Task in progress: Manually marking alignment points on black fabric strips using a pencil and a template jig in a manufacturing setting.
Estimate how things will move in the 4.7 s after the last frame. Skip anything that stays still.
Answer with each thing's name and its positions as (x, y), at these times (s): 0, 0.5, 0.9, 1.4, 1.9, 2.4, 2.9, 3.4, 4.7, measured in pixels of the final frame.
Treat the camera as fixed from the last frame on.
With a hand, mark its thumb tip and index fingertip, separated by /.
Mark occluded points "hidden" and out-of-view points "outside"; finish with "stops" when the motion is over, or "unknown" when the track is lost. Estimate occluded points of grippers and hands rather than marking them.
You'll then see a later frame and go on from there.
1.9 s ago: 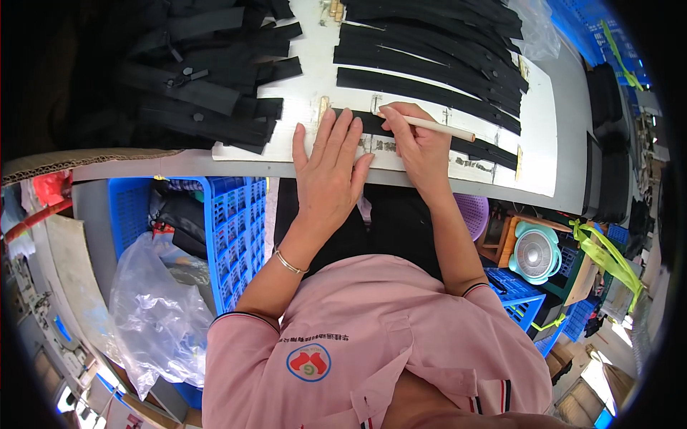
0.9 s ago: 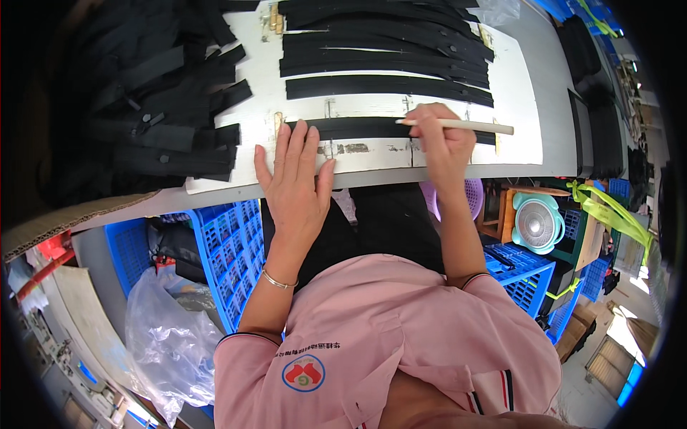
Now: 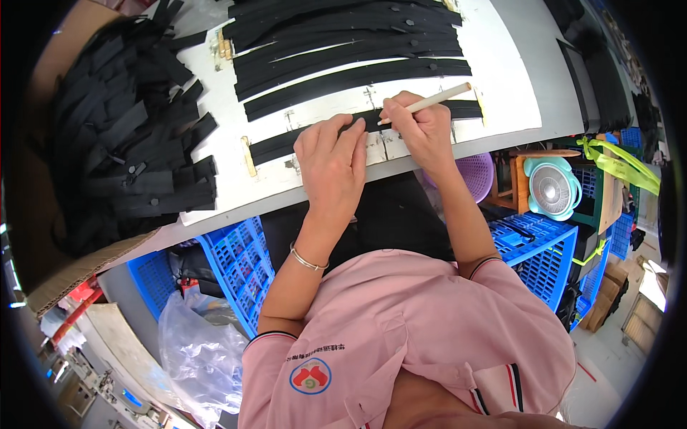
white pencil: (425, 103) (451, 111) (488, 99) (474, 100) (481, 101) (498, 108) (501, 109) (495, 107) (473, 148)
black zipper strip: (367, 121) (371, 121) (365, 119) (365, 123) (361, 125) (362, 128) (350, 84) (344, 78) (344, 78)
left hand: (363, 139)/(360, 126) (357, 137)/(358, 124) (355, 137)/(355, 124) (432, 116)/(430, 109) (431, 116)/(430, 109) (418, 142)/(410, 116) (371, 110)/(364, 86) (208, 134)/(198, 121) (360, 156)/(354, 121)
right hand: (386, 103)/(384, 112) (410, 110)/(405, 119) (462, 88)/(448, 96) (450, 91)/(442, 97) (453, 98)/(447, 108) (469, 98)/(459, 107) (476, 95)/(465, 98) (466, 92)/(455, 93) (454, 135)/(462, 106)

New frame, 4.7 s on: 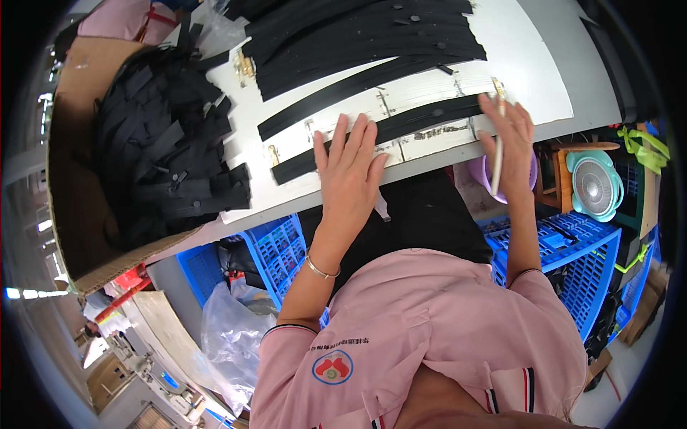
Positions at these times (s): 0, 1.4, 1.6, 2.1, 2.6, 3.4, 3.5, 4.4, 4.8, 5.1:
white pencil: (498, 145) (367, 120) (366, 121) (366, 125) (446, 101) (438, 108) (439, 107) (507, 88) (500, 91) (497, 88)
right hand: (479, 131)/(482, 100) (330, 128)/(327, 128) (331, 130)/(328, 130) (332, 138)/(332, 144) (410, 97)/(402, 106) (402, 110)/(404, 119) (401, 111)/(404, 121) (476, 81)/(467, 92) (469, 87)/(464, 96) (469, 90)/(466, 102)

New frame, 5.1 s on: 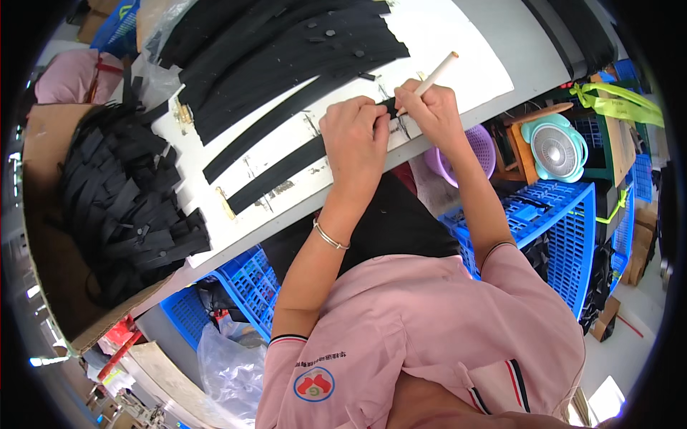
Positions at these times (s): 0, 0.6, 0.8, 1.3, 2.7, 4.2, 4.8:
white pencil: (427, 83) (443, 96) (447, 93) (446, 79) (441, 80) (405, 130) (295, 151)
black zipper strip: (322, 146) (286, 58) (270, 37) (259, 58) stops
stack of black zipper strips: (278, 51) (265, 13) (252, 9) (231, 57) stops
black zipper strip: hidden hidden hidden hidden (179, 208) (275, 116) (275, 116)
left hand: (384, 118)/(382, 112) (331, 50)/(308, 8) (313, 16)/outside (256, 160)/(246, 120) (232, 172)/(227, 162) (301, 203)/(259, 186) unknown
right hand: (398, 92)/(399, 104) (410, 96)/(406, 110) (414, 94)/(411, 108) (415, 79)/(408, 93) (408, 82)/(403, 93) (367, 121)/(353, 106) (265, 168)/(267, 165)

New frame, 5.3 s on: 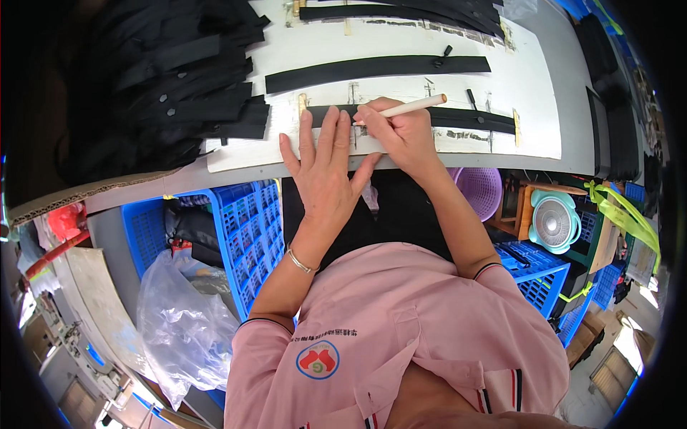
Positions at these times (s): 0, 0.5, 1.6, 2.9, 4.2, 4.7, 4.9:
white pencil: (400, 109) (476, 108) (463, 112) (513, 119) (520, 137) (481, 166) (489, 166)
black zipper strip: (411, 116) (408, 116) (408, 118) (407, 115) (415, 102) (399, 49) (400, 44)
black zipper strip: (378, 66) (378, 66) (378, 66) (378, 66) (397, 124) (403, 109) (412, 104)
left hand: (372, 155)/(343, 118) (368, 158)/(336, 117) (416, 156)/(407, 122) (470, 127)/(472, 119) (434, 127)/(433, 116) (443, 91)/(441, 65) (434, 114)/(435, 92)
right hand: (366, 111)/(360, 118) (448, 98)/(436, 106) (435, 115)/(428, 122) (494, 111)/(483, 120) (513, 107)/(512, 97) (471, 146)/(482, 131) (475, 145)/(489, 132)

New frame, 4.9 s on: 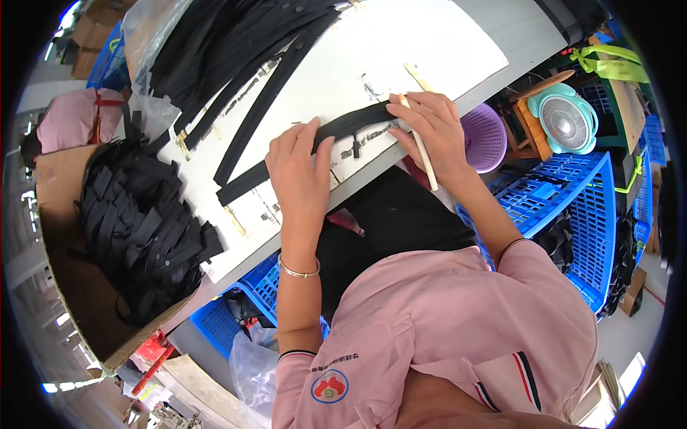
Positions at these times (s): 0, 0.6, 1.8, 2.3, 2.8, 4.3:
white pencil: (420, 143) (433, 116) (288, 158) (289, 162) (337, 120) (344, 113)
left hand: (328, 140)/(314, 120) (316, 195)/(283, 170) (309, 210)/(262, 198) unknown
right hand: (394, 131)/(392, 110) (411, 115)/(404, 89) (262, 177)/(267, 175) (267, 184)/(274, 185) (306, 134)/(306, 142) (318, 130)/(328, 140)

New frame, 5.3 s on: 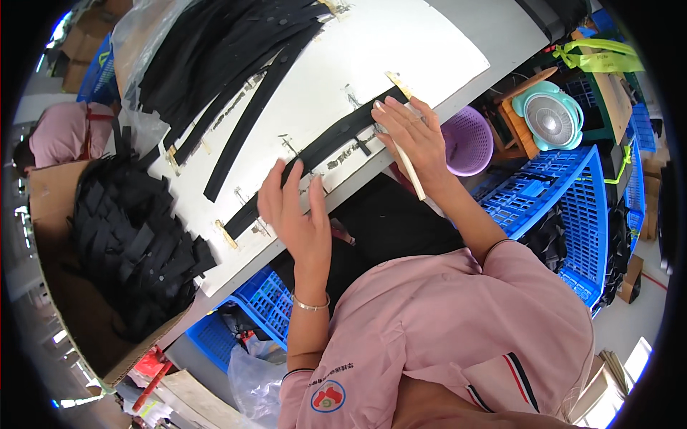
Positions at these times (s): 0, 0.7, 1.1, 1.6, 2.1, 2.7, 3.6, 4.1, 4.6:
white pencil: (407, 163) (401, 89) (399, 93) (396, 90) (439, 80) (427, 80) (421, 81) (424, 102) (394, 155)
black zipper strip: (313, 154) (305, 165) (305, 165) (304, 166) (287, 123) (270, 112) stops
black zipper strip: hidden hidden hidden hidden hidden hidden hidden (246, 229) (285, 180)
left hand: (314, 182)/(297, 164) (359, 128)/(354, 124) (360, 128)/(356, 123) (356, 126)/(351, 121) (335, 131)/(312, 107) (221, 268)/(209, 250) (218, 267)/(209, 257) (300, 166)/(297, 159) (319, 163)/(315, 147)
right hand: (380, 134)/(378, 113) (367, 98)/(367, 100) (367, 99)/(368, 101) (371, 102)/(374, 109) (409, 78)/(400, 91) (397, 78)/(390, 90) (386, 86)/(383, 96) (376, 92)/(368, 76) (377, 142)/(368, 118)

